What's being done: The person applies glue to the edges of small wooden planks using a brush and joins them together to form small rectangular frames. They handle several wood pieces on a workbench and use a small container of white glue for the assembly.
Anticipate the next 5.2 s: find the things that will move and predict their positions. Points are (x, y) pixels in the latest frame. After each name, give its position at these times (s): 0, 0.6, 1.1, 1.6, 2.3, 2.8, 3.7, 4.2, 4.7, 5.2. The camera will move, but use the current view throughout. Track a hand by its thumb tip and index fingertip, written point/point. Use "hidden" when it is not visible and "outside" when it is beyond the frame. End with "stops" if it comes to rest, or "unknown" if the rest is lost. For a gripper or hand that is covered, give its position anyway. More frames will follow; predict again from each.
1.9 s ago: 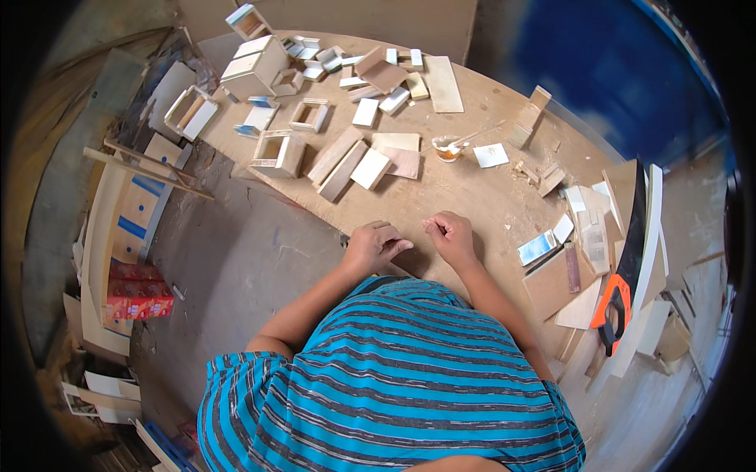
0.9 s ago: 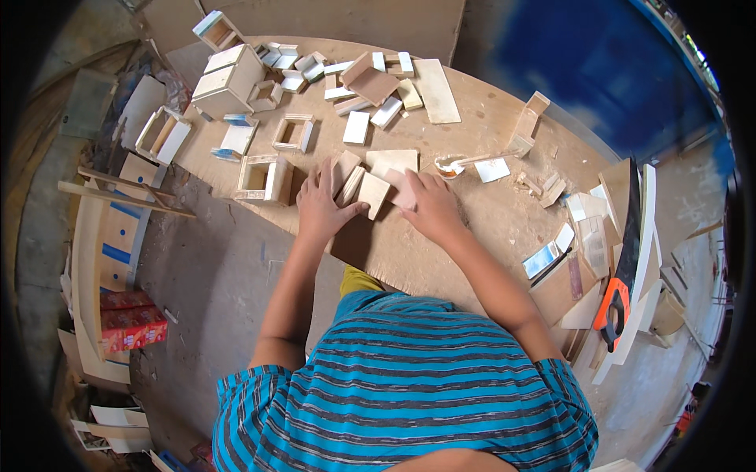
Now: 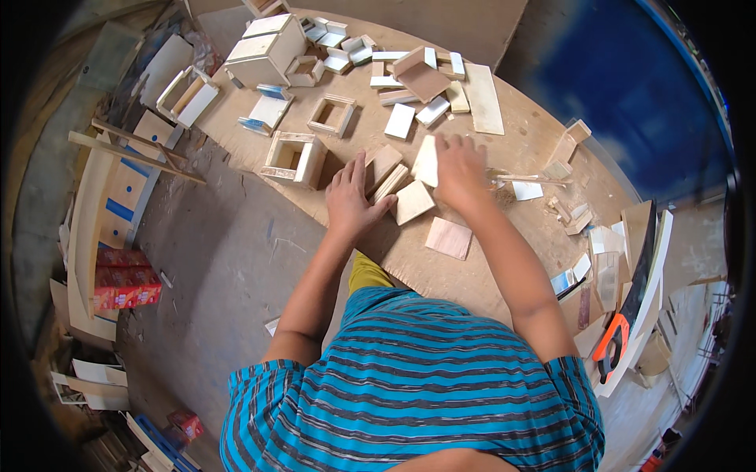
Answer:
large square plywood panel: (430, 162) (287, 151) stops
left hand: (393, 200)/(359, 151) (397, 199)/(378, 169) (399, 199)/(377, 170) (397, 196)/(378, 170) (399, 198)/(371, 160) (399, 199)/(370, 165) (396, 199)/(375, 167) (394, 198)/(378, 172) (399, 199)/(371, 165) (395, 193)/(374, 165)
right hand: (444, 178)/(440, 134) (304, 178)/(297, 105) (299, 177)/(292, 105) (311, 185)/(289, 114) (309, 170)/(296, 101) (323, 164)/(311, 114) (310, 184)/(297, 125) (309, 189)/(293, 126) (313, 147)/(318, 100) (299, 186)/(294, 127)

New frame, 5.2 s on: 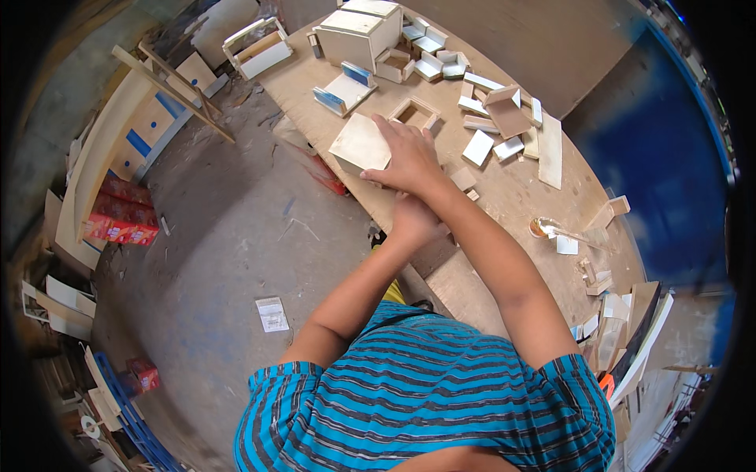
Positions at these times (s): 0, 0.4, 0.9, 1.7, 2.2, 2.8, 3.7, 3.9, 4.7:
large square plywood panel: (364, 143) (362, 142) (440, 122) (459, 213) (448, 222) (468, 224) (496, 250) (506, 270) (518, 293)
left hand: (454, 213)/(443, 181) (455, 215)/(444, 181) (458, 218)/(439, 169) (443, 213)/(451, 211) (419, 200)/(441, 195) (445, 215)/(441, 190) (468, 193)/(508, 218) (505, 213)/(525, 248) (522, 289)/(516, 272)
right hand: (366, 177)/(378, 116) (369, 172)/(383, 118) (483, 115)/(425, 123) (474, 204)/(477, 191) (449, 291)/(451, 235) (489, 235)/(488, 221) (567, 258)/(573, 255) (569, 236)/(570, 232) (577, 225)/(570, 229)

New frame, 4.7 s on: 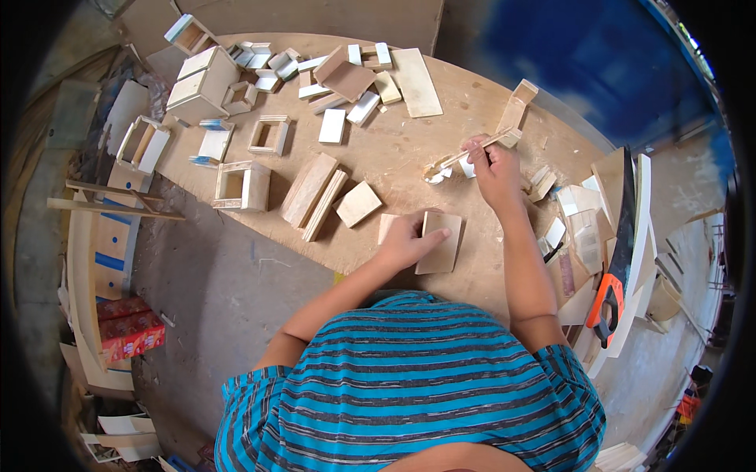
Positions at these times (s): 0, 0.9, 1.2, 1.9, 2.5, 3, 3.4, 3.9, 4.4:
wooden glue spreader stick: (471, 150) (493, 158) (494, 163) (440, 160) (300, 162) (277, 164) (278, 161) (279, 164) (295, 166)
left hand: (446, 235)/(438, 219) (449, 202)/(445, 163) (447, 197)/(442, 156) (333, 277)/(333, 239) (212, 212)/(205, 191) (241, 219)/(227, 178) stops
right hand: (467, 142)/(466, 149) (505, 143)/(491, 155) (522, 144)/(507, 152) (489, 151)/(471, 149) (337, 163)/(331, 160) (303, 166)/(302, 157) (305, 161)/(301, 153) (303, 163)/(302, 156) (330, 171)/(327, 164)

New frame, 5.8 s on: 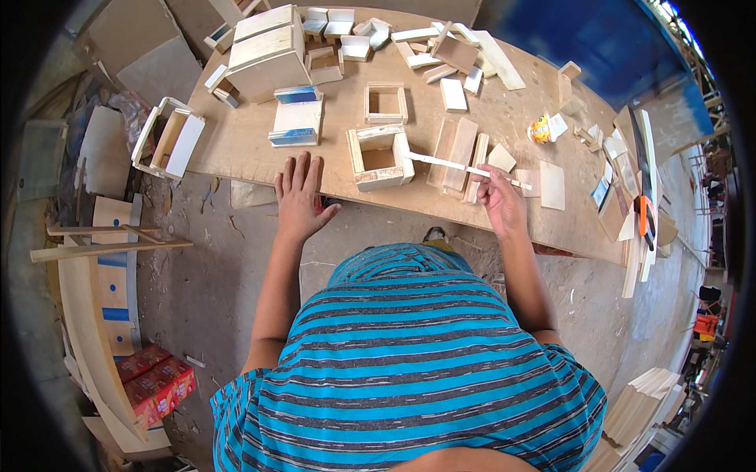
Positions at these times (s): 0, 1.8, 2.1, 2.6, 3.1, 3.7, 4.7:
wooden glue spreader stick: (467, 169) (593, 150) (584, 140) (582, 142) (591, 163) (468, 154) (394, 188)
small yellow glue cup: (541, 130) (541, 130) (541, 130) (540, 133) (547, 158) (373, 214) (323, 202)
left hand: (336, 208)/(316, 158) (405, 207)/(381, 136) (517, 181)/(510, 119) (539, 153)/(537, 124) (546, 178)/(545, 147) (393, 222)/(383, 192) (346, 219)/(335, 185)
right hand: (492, 174)/(480, 166) (600, 151)/(596, 150) (583, 135)/(580, 136) (580, 139)/(576, 138) (612, 154)/(603, 156) (507, 152)/(491, 151) (402, 207)/(394, 192)

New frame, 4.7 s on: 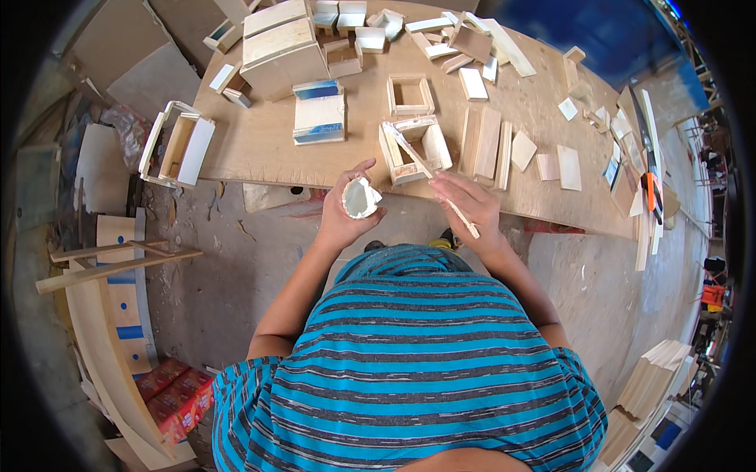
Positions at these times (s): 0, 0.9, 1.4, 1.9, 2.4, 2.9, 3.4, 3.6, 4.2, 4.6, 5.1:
wooden glue spreader stick: (433, 179) (463, 214) (470, 228) (466, 196) (482, 178) (470, 178) (476, 183) (487, 184) (493, 188) (493, 191) (492, 181)
small yellow glue cup: (359, 198) (356, 192) (378, 203) (377, 217) (363, 204) (357, 201) stops
left hand: (380, 214)/(368, 180) (380, 207)/(365, 174) (392, 211)/(384, 182) (393, 217)/(385, 194) (381, 209)/(366, 184) (372, 209)/(359, 184) stops
right hand: (441, 198)/(435, 184) (475, 234)/(473, 227) (475, 238)/(474, 224) (481, 183)/(467, 190) (516, 172)/(504, 171) (501, 182)/(491, 177) (507, 190)/(499, 183) (514, 192)/(507, 185) (517, 201)/(513, 194) (511, 207)/(510, 199) (507, 195)/(505, 187)

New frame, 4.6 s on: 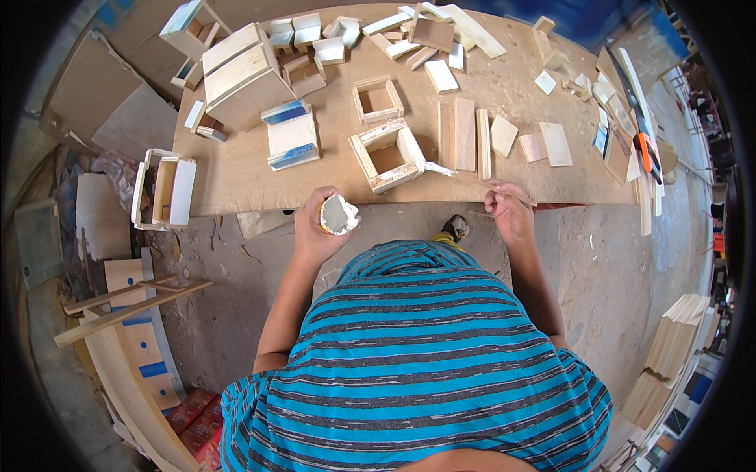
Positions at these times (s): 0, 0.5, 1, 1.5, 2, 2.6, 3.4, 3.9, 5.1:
wooden glue spreader stick: (478, 182) (476, 172) (447, 188) (435, 213) (436, 202) (425, 206) (438, 185) (443, 188) (432, 223)
small yellow glue cup: (338, 215) (336, 217) (341, 214) (354, 216) (364, 229) (351, 214) (335, 208) (334, 205) (356, 218)
left hand: (356, 218)/(337, 197) (354, 219)/(336, 199) (360, 219)/(341, 195) (369, 222)/(353, 198) (379, 232)/(365, 207) (372, 223)/(354, 197) (356, 215)/(337, 193) (357, 212)/(336, 192) (364, 222)/(354, 196)
right hand: (500, 195)/(497, 187) (494, 184)/(491, 175) (467, 198)/(462, 189) (442, 221)/(436, 210) (450, 186)/(438, 196) (451, 181)/(441, 188) (466, 187)/(456, 179) (472, 194)/(464, 185) (430, 228)/(426, 219)

